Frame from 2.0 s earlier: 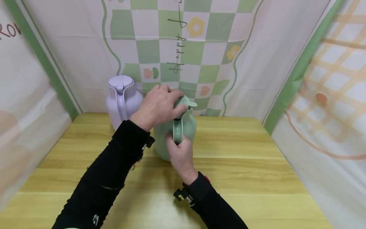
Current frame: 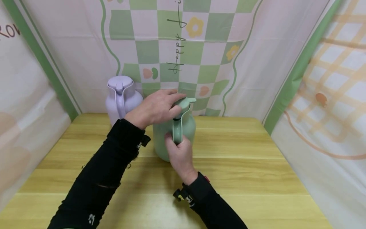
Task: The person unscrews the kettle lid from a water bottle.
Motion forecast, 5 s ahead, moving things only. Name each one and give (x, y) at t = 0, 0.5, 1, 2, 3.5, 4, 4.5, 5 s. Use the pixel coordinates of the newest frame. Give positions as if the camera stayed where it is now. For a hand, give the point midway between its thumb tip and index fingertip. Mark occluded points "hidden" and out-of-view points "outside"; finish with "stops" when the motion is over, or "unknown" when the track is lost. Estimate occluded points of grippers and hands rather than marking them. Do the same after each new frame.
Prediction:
left hand: (190, 100) (192, 100) (191, 101) (188, 103) (182, 109) (188, 102) stops

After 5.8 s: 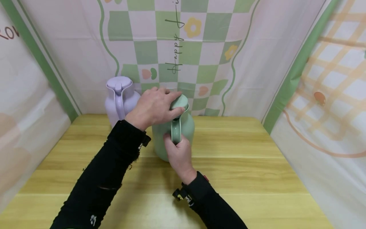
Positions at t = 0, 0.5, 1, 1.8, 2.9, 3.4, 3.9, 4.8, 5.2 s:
green kettle lid: (174, 101) (175, 100) (175, 100) (174, 100) (171, 88) (160, 85) (152, 90) (163, 110) (166, 117)
green kettle: (173, 132) (173, 132) (173, 131) (173, 131) (173, 131) (173, 130) (175, 128) (194, 118) (198, 115)
left hand: (190, 101) (188, 101) (186, 103) (187, 101) (178, 81) (161, 79) (152, 87) (163, 108) (168, 114)
right hand: (179, 140) (179, 140) (179, 140) (179, 140) (179, 141) (178, 140) (184, 137) (205, 123) (211, 119)

